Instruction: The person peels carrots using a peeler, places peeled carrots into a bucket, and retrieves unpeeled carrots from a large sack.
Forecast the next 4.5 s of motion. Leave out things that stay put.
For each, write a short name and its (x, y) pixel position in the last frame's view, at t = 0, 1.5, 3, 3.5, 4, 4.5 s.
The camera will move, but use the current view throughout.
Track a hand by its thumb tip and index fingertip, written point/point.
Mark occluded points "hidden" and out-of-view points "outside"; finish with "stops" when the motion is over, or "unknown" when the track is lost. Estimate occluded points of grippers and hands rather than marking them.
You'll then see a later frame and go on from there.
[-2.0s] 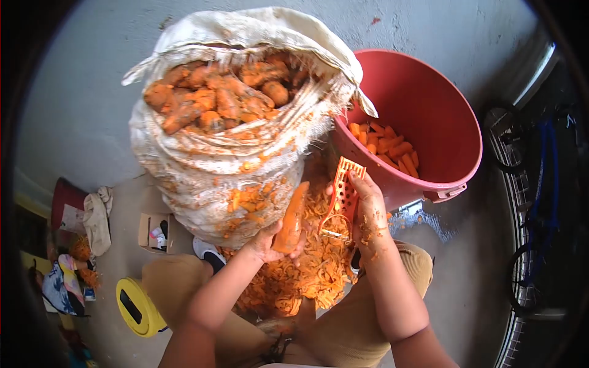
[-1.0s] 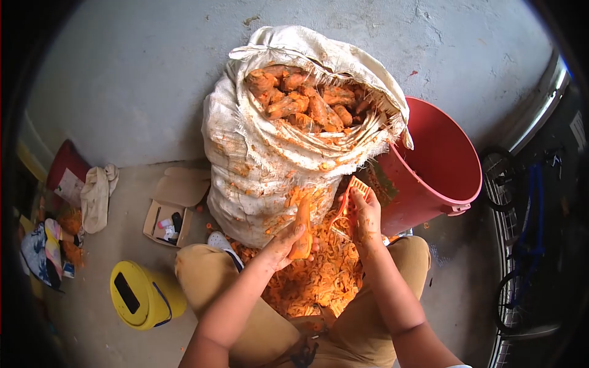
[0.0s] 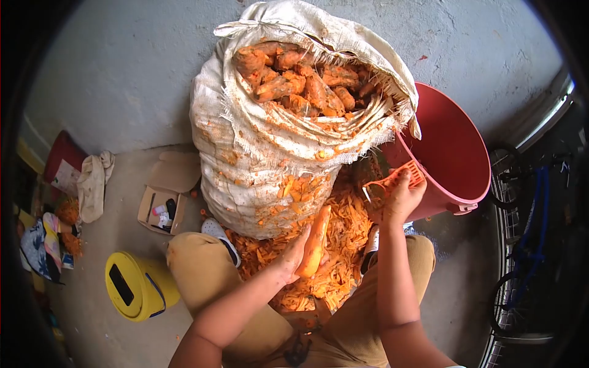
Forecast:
carrot: (315, 242) (319, 247) (310, 238) (313, 226) (314, 227) (317, 244)
orange plastic peeler: (394, 183) (351, 199) (319, 221) (323, 219) (333, 209) (351, 196)
left hand: (306, 220)/(325, 237) (311, 227)/(329, 233) (309, 215)/(327, 218) (303, 213)/(324, 214) (303, 214)/(321, 216) (313, 228)/(322, 245)
right hand: (401, 170)/(404, 168) (358, 189)/(366, 182) (323, 204)/(330, 194) (331, 203)/(339, 194) (341, 197)/(345, 190) (365, 183)/(368, 181)

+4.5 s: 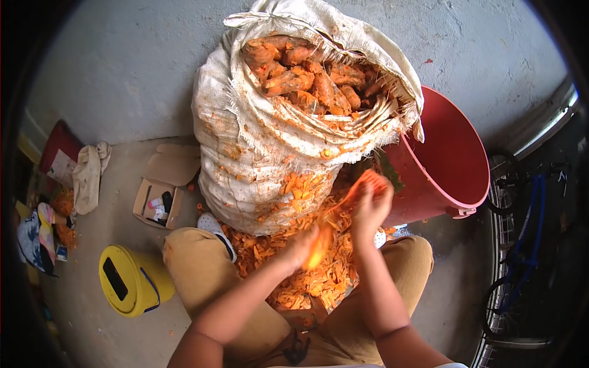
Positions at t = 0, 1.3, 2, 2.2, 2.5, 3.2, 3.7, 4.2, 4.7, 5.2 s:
carrot: (319, 243) (311, 235) (319, 236) (321, 232) (319, 234) (320, 232) (316, 232) (316, 231) (312, 228) (315, 232)
orange plastic peeler: (355, 196) (328, 213) (338, 202) (383, 187) (333, 212) (379, 187) (330, 212) (338, 206) (361, 193) (330, 214)
left hand: (317, 226)/(324, 244) (321, 258)/(327, 238) (321, 261)/(328, 239) (321, 262)/(329, 236) (321, 257)/(327, 234) (323, 264)/(326, 229) (321, 263)/(323, 237) (322, 261)/(324, 236) (316, 258)/(320, 231) (320, 260)/(323, 225)
right hand: (370, 184)/(372, 182) (336, 194)/(341, 186) (354, 183)/(361, 175) (394, 174)/(398, 169) (343, 192)/(348, 182) (394, 174)/(399, 170) (342, 192)/(351, 182) (355, 188)/(361, 179) (374, 181)/(379, 174) (341, 195)/(347, 185)

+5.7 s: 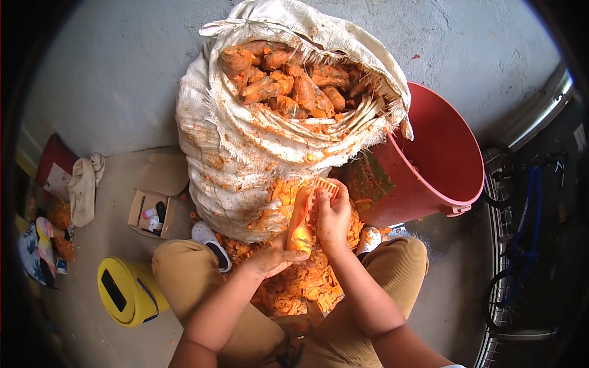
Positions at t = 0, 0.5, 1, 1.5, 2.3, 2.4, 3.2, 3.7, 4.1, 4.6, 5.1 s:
carrot: (300, 225) (306, 233) (313, 249) (302, 243) (300, 243) (297, 243) (273, 225) (300, 247) (301, 254) (306, 254) (308, 249)
orange plastic peeler: (315, 206) (316, 211) (397, 186) (313, 217) (348, 194) (368, 189) (321, 221) (328, 219) (325, 208) (326, 209) (337, 208)
left hand: (307, 256)/(307, 220) (309, 258)/(310, 231) (311, 281)/(317, 253) (307, 260)/(309, 242) (296, 242)/(307, 240) (292, 238)/(306, 240) (243, 213)/(276, 209) (298, 251)/(310, 227) (317, 260)/(316, 241) (321, 258)/(315, 227) (321, 254)/(316, 223)
right hand: (322, 188)/(326, 180) (326, 192)/(332, 183) (407, 172)/(410, 171) (321, 200)/(328, 188) (364, 180)/(368, 173) (382, 176)/(387, 170) (328, 201)/(320, 202) (330, 201)/(323, 206) (339, 188)/(334, 186) (339, 191)/(343, 182) (354, 188)/(356, 183)

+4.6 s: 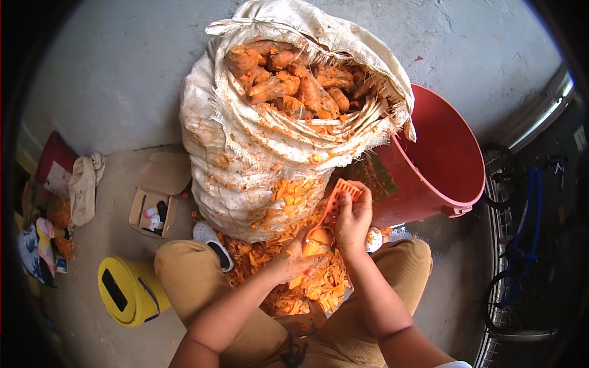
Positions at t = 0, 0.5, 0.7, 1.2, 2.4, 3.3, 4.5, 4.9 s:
orange plastic peeler: (332, 210) (342, 208) (338, 211) (341, 207) (346, 198) (373, 193) (337, 211) (338, 212)
left hand: (326, 258)/(320, 227) (326, 254)/(321, 223) (324, 259)/(321, 231) (326, 257)/(316, 224) (320, 258)/(317, 240) (323, 259)/(317, 243) (322, 260)/(317, 245) (318, 250)/(311, 236)
right hand: (345, 192)/(349, 183) (359, 189)/(361, 184) (356, 190)/(355, 186) (358, 187)/(353, 185) (351, 179)/(350, 175) (387, 175)/(389, 173) (347, 184)/(343, 181) (354, 187)/(351, 180)

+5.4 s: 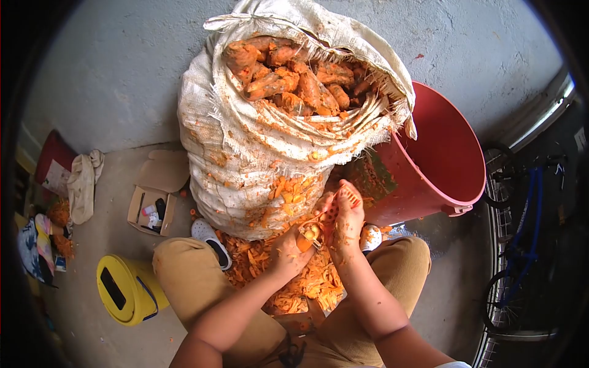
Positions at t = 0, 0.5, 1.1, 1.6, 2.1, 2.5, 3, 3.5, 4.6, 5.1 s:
carrot: (306, 240) (291, 233) (292, 232) (305, 240) (300, 241) (303, 242) (305, 241) (302, 237) (307, 242) (295, 241)
orange plastic peeler: (329, 213) (342, 202) (349, 199) (326, 211) (322, 220) (327, 218) (330, 214) (340, 197) (330, 212) (351, 200)
left hand: (314, 243)/(309, 228) (306, 232)/(299, 220) (306, 237)/(299, 221) (314, 248)/(310, 225) (307, 241)/(300, 224) (309, 244)/(305, 229) (312, 247)/(308, 232) (311, 244)/(305, 228) (314, 245)/(307, 233) (309, 250)/(303, 238)
right hand: (347, 188)/(345, 181) (349, 185)/(349, 174) (359, 180)/(360, 172) (337, 185)/(335, 178) (335, 195)/(332, 190) (340, 194)/(336, 189) (343, 189)/(340, 186) (355, 179)/(353, 171) (347, 189)/(345, 187) (361, 180)/(358, 175)

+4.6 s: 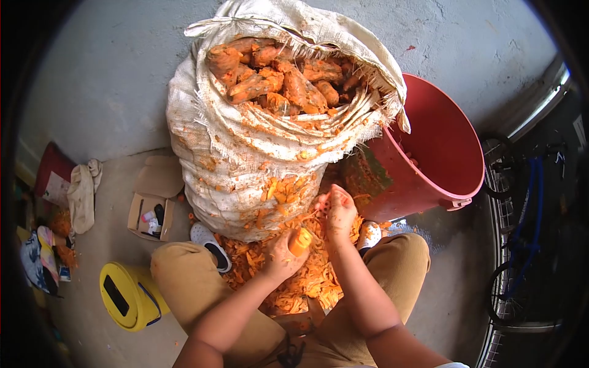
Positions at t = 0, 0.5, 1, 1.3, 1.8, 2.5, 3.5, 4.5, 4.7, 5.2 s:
carrot: (299, 243) (287, 243) (287, 238) (289, 234) (297, 228) (451, 153) hidden hidden hidden hidden
orange plastic peeler: (322, 212) (343, 199) (336, 214) (337, 215) (331, 220) hidden hidden hidden hidden hidden
left hand: (307, 246)/(299, 234) (301, 251)/(294, 240) (274, 219)/(293, 221) (283, 220)/(288, 214) (307, 244)/(298, 216) (448, 168)/(459, 134) (244, 185)/(260, 182) (318, 146)/(316, 117) (317, 144)/(314, 112) (316, 143)/(312, 129)
right hand: (338, 188)/(336, 186) (351, 178)/(349, 173) (333, 193)/(327, 188) (333, 195)/(328, 193) (323, 212)/(322, 209) (318, 230)/(318, 227) (322, 226)/(325, 221) (317, 245)/(321, 239) (320, 246)/(324, 240) (319, 252)/(322, 246)

